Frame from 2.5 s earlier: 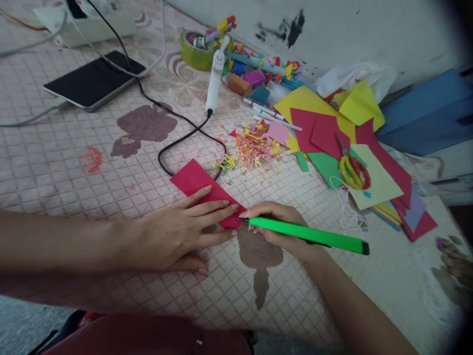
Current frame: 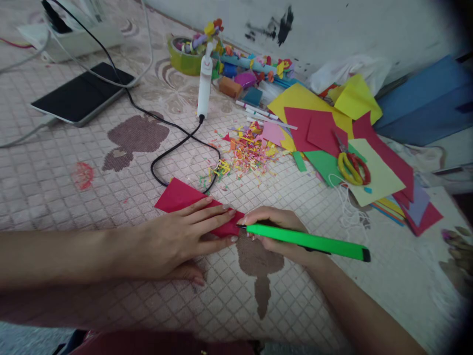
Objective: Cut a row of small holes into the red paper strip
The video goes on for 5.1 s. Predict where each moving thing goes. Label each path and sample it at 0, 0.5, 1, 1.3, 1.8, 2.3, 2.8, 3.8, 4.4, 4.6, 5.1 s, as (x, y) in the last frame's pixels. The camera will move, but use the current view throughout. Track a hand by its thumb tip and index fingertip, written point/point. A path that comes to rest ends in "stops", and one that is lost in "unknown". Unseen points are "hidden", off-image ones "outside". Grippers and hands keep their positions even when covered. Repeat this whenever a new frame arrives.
red paper strip: (200, 208) (197, 211) (197, 211) (196, 213) (195, 216) (195, 218) (195, 220) (196, 228) stops
right hand: (256, 241)/(242, 227) (255, 239)/(243, 227) (257, 240)/(244, 226) (256, 239)/(245, 226) (253, 234)/(243, 225) stops

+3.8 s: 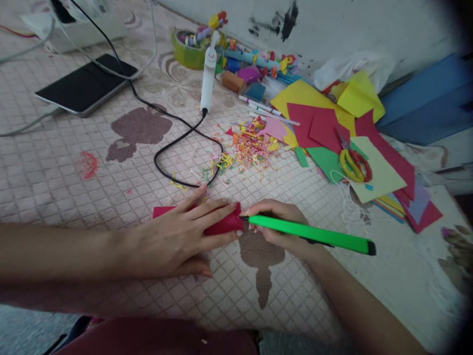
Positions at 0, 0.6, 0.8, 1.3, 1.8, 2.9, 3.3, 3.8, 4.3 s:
red paper strip: (198, 220) (198, 220) (198, 221) (198, 222) (198, 221) (199, 225) (200, 228) (199, 229) (202, 232)

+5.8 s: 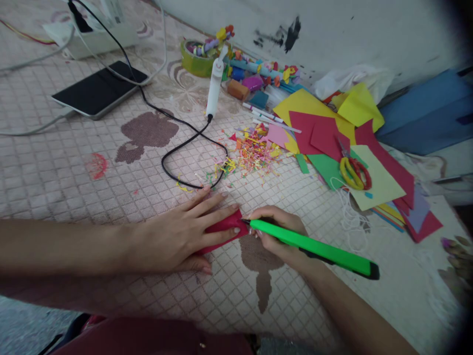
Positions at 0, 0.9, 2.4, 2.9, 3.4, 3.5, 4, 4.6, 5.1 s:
left hand: (215, 270)/(241, 232) (210, 258)/(237, 231) stops

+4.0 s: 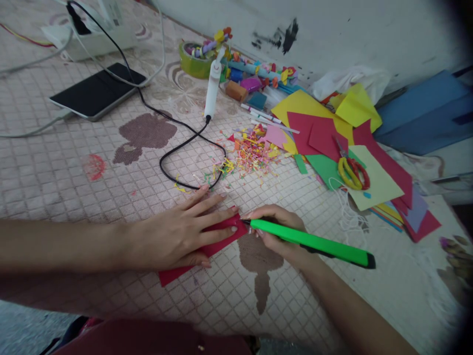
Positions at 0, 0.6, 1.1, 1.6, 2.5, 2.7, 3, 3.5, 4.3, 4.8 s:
green utility knife: (310, 242) (308, 241) (308, 239) (308, 242) (313, 222) (317, 216) (318, 215) (323, 209) stops
left hand: (209, 259)/(237, 232) (211, 260)/(237, 231) (209, 257)/(238, 231) (208, 259)/(237, 232) (234, 209)/(238, 211) (235, 223)/(236, 226) (239, 222)/(232, 226) (241, 149)/(243, 156) (231, 229)/(237, 230) (237, 216)/(234, 227)
right hand: (255, 226)/(247, 222) (256, 226)/(245, 222) (255, 228)/(246, 221) (253, 227)/(245, 222) (267, 214)/(264, 207) (275, 211)/(274, 201) (279, 208)/(278, 198) (289, 202)/(288, 193) stops

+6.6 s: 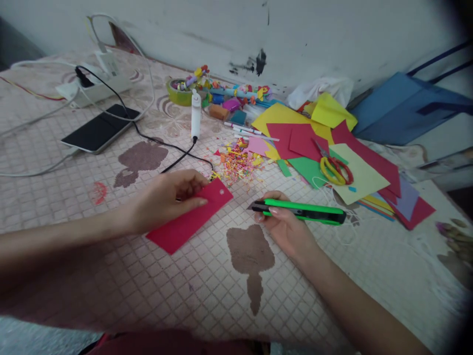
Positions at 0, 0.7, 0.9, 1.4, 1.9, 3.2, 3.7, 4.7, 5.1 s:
red paper strip: (190, 215) (196, 206) (201, 236) (203, 244) (206, 242) (206, 238) (208, 236) (205, 229) (206, 228)
green utility knife: (298, 211) (326, 207) (322, 205) (306, 215) (308, 229) (305, 231) (307, 225) (309, 219) (309, 230)
left hand: (206, 201)/(208, 196) (217, 189)/(209, 187) (228, 217)/(221, 214) (218, 222)/(229, 212) (220, 269)/(213, 277) (217, 251)/(222, 234) (215, 248)/(227, 235) (221, 246)/(227, 223) (216, 286)/(210, 297)
right hand: (266, 210)/(266, 202) (287, 193)/(289, 185) (286, 193)/(287, 185) (263, 208)/(263, 199) (266, 219)/(260, 206) (266, 221)/(259, 214) (271, 213)/(265, 207) (276, 208)/(272, 202) (272, 220)/(266, 211)

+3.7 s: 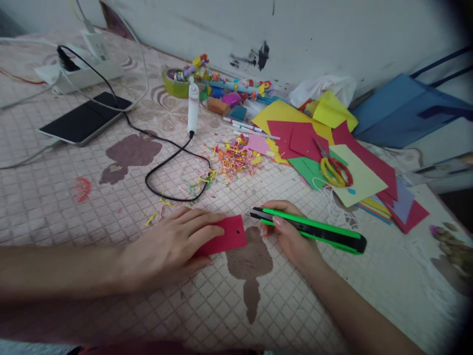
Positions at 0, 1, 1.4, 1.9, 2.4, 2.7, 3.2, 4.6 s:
red paper strip: (202, 239) (200, 232) (201, 230) (201, 231) (201, 207) (201, 207) (203, 233) (224, 275)
green utility knife: (308, 229) (311, 223) (310, 234) (309, 240) (312, 226) (313, 225) (328, 234) (297, 234)
left hand: (210, 252)/(224, 237) (217, 250)/(224, 225) (211, 295)/(203, 306) (206, 245)/(207, 227) (202, 206)/(198, 217) (207, 202)/(194, 215) (206, 234)/(205, 219) (205, 306)/(232, 295)
right hand: (271, 216)/(264, 208) (277, 211)/(272, 204) (272, 222)/(265, 213) (265, 227)/(259, 217) (275, 211)/(270, 206) (276, 212)/(271, 206) (285, 208)/(281, 198) (248, 225)/(242, 216)

